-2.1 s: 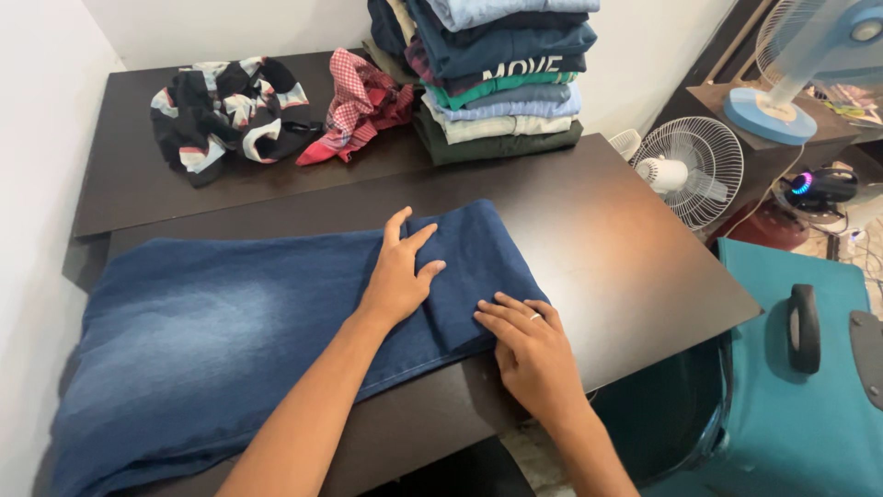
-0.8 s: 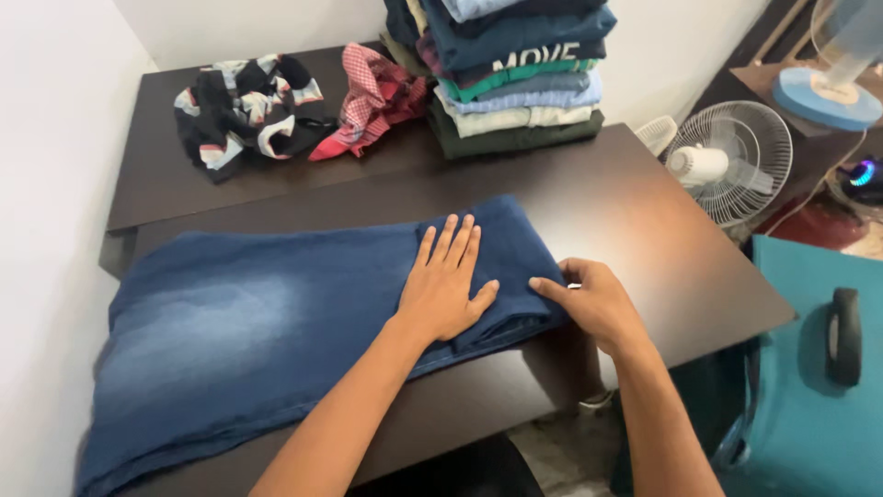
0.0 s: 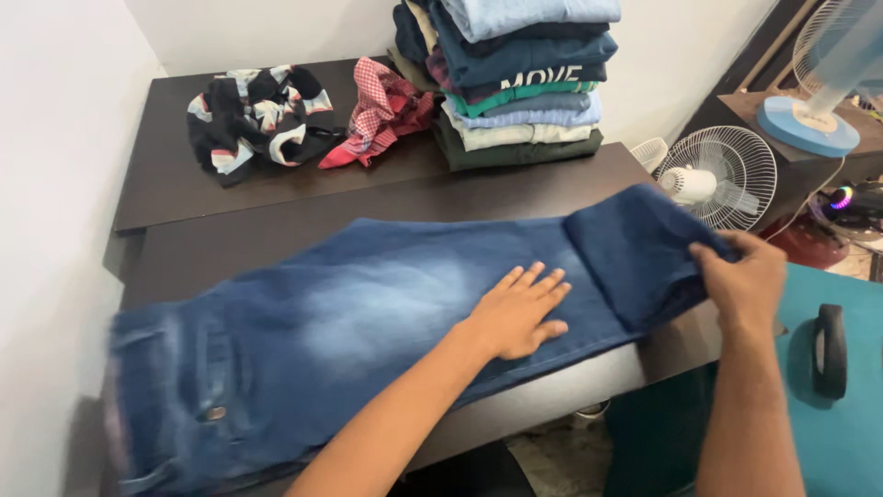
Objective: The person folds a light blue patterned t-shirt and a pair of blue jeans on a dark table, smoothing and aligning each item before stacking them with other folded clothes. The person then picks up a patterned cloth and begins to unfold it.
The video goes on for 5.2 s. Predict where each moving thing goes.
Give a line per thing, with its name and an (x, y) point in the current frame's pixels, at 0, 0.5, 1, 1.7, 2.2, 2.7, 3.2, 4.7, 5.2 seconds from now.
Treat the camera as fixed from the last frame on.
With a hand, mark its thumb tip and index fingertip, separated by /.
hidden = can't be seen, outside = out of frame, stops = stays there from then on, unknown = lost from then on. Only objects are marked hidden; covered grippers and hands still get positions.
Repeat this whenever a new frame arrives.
blue jeans: (400, 331) (373, 335) (362, 330) (357, 331) (357, 331) (362, 335) (323, 347) (320, 330) (295, 322)
left hand: (564, 325)/(562, 282) (501, 243)/(479, 215) (483, 257)/(486, 239) (496, 271)/(487, 240) (542, 304)/(479, 244) (502, 282)/(459, 244) (355, 272)/(323, 233) (385, 337)/(341, 297) (189, 325)/(235, 300)
right hand: (678, 246)/(691, 234) (511, 339)/(507, 316) (564, 268)/(556, 256) (562, 255)/(556, 228) (537, 274)/(552, 240) (548, 277)/(571, 259) (357, 417)/(334, 367) (421, 320)/(453, 280) (283, 380)/(266, 312)

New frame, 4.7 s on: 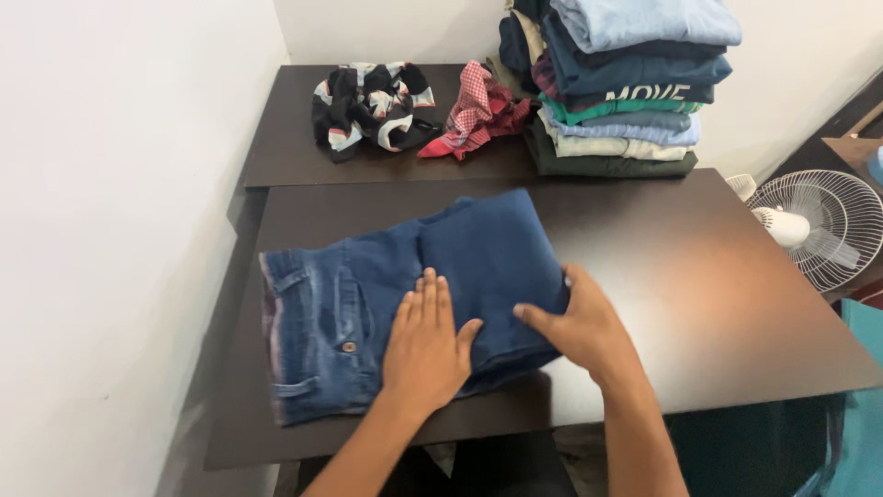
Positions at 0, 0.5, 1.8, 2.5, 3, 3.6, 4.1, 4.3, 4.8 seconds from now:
blue jeans: (414, 306) (390, 297) (396, 309) (479, 272) (476, 264) (467, 258) (511, 222) (560, 91) outside
left hand: (477, 321)/(440, 278) (321, 276)/(349, 265) (357, 313)/(325, 267) (396, 215)/(421, 233) (410, 260)/(408, 218) (419, 244)/(398, 263) (439, 236)/(432, 216) (456, 135)/(455, 122) outside
right hand: (517, 309)/(547, 279) (401, 334)/(399, 271) (416, 296)/(427, 291) (494, 320)/(464, 283) (468, 275)/(482, 234) (497, 263)/(526, 229) (547, 257)/(547, 258) (606, 168)/(596, 160) outside

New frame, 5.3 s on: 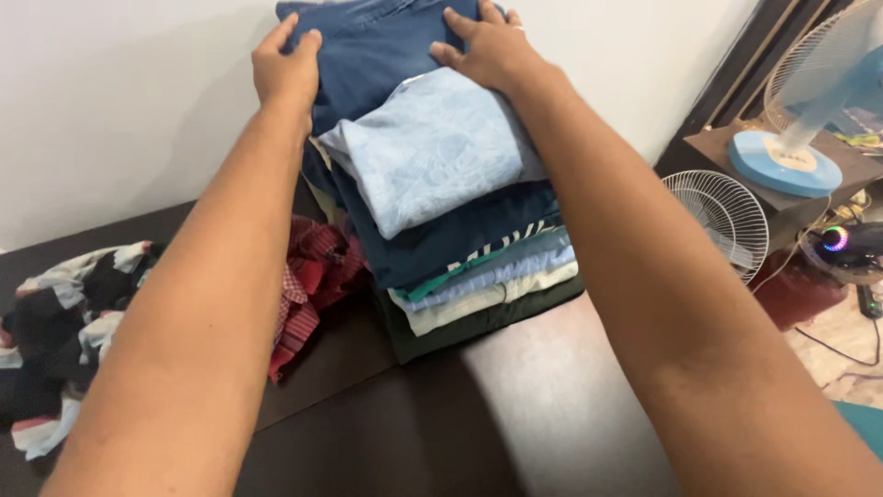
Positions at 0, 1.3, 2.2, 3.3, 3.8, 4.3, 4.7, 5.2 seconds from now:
blue jeans: (386, 48) (355, 115) stops
black, white and red striped cloth: (66, 338) (66, 338) (88, 429) outside (207, 490) outside outside (238, 423)
left hand: (319, 34)/(298, 17) outside/(224, 468) outside outside outside outside outside outside
right hand: (438, 54)/(452, 12) outside/(214, 495) outside/(245, 459) (332, 474)/(374, 432) outside/(336, 445) outside/(341, 496) (377, 488)/(384, 473) (627, 446)/(577, 385)

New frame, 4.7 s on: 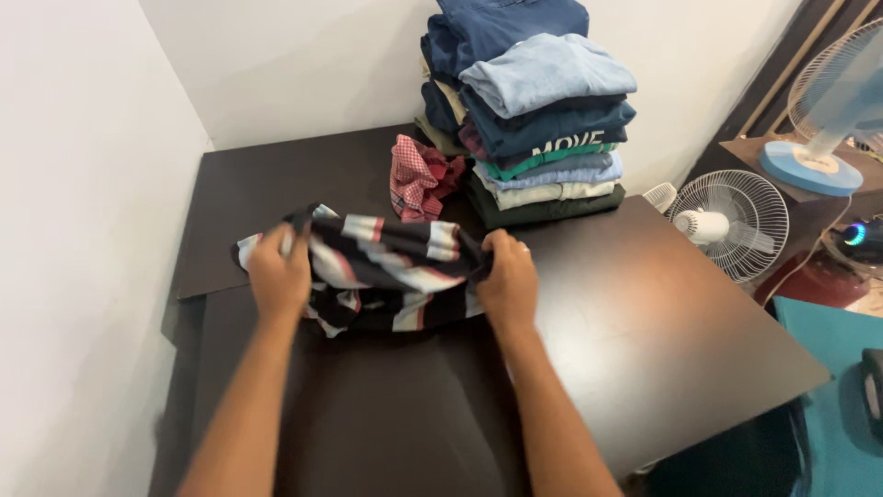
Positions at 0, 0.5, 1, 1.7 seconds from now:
black, white and red striped cloth: (375, 269) (423, 191) (460, 210) (499, 323)
left hand: (304, 223)/(304, 232) (302, 17)/(269, 55) (430, 18)/(459, 51) (391, 333)/(399, 302)
right hand: (479, 269)/(488, 251) (644, 176)/(621, 139) (593, 238)/(598, 147) (612, 221)/(620, 173)

